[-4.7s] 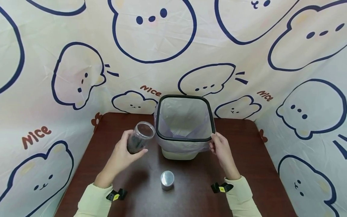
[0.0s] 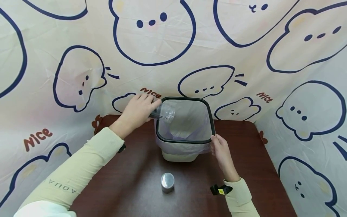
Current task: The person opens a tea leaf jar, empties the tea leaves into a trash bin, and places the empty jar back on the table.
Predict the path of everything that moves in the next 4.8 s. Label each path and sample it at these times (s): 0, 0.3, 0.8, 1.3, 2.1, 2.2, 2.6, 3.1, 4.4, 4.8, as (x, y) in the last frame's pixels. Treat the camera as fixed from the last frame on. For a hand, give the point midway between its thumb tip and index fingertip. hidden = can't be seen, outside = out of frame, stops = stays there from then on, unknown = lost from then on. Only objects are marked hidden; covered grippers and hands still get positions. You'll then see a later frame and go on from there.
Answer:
left hand: (152, 111) (153, 111) (153, 110) (154, 109) (156, 107) stops

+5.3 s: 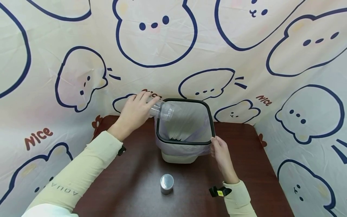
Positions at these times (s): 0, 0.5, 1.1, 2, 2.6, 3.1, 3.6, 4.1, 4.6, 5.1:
clear plastic tea jar without lid: (159, 110) (156, 110) (152, 112) (136, 121) (137, 131) (137, 141) (135, 149) (136, 157) (136, 163) (135, 168)
left hand: (151, 104) (149, 107) (145, 113) (131, 125) (134, 134) (134, 144) (134, 152) (134, 159) (135, 164) (135, 170)

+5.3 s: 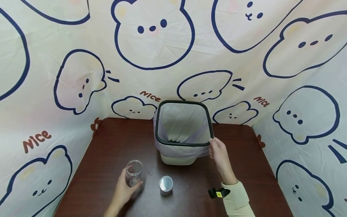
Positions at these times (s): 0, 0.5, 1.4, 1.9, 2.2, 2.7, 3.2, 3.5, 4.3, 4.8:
clear plastic tea jar without lid: (133, 173) (134, 177) (132, 180) stops
left hand: (134, 174) (134, 178) (132, 180) stops

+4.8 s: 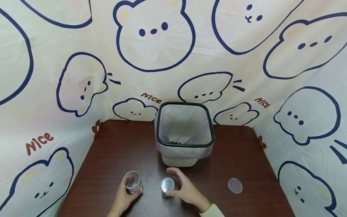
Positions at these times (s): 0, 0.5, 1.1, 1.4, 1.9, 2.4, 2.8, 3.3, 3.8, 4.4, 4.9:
clear lidded jar of tea leaves: (168, 187) (168, 187) (168, 187) (168, 187) (168, 187) (168, 187) (170, 186) (174, 182) (177, 177) (177, 175) (174, 175)
left hand: (134, 183) (134, 183) (134, 183) (134, 183) (133, 183) (130, 183) (130, 180) (127, 175) (135, 172) (151, 173) (163, 174)
right hand: (163, 181) (159, 186) (159, 187) (159, 186) (159, 187) (160, 187) (162, 184) (167, 176) (172, 170) stops

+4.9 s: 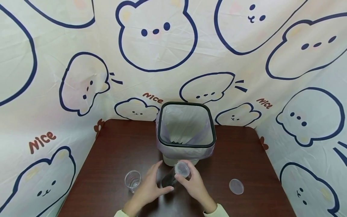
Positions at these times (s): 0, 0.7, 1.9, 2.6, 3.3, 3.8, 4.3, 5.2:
left hand: (164, 173) (171, 177) (175, 182) (178, 183) (177, 183) (175, 183) stops

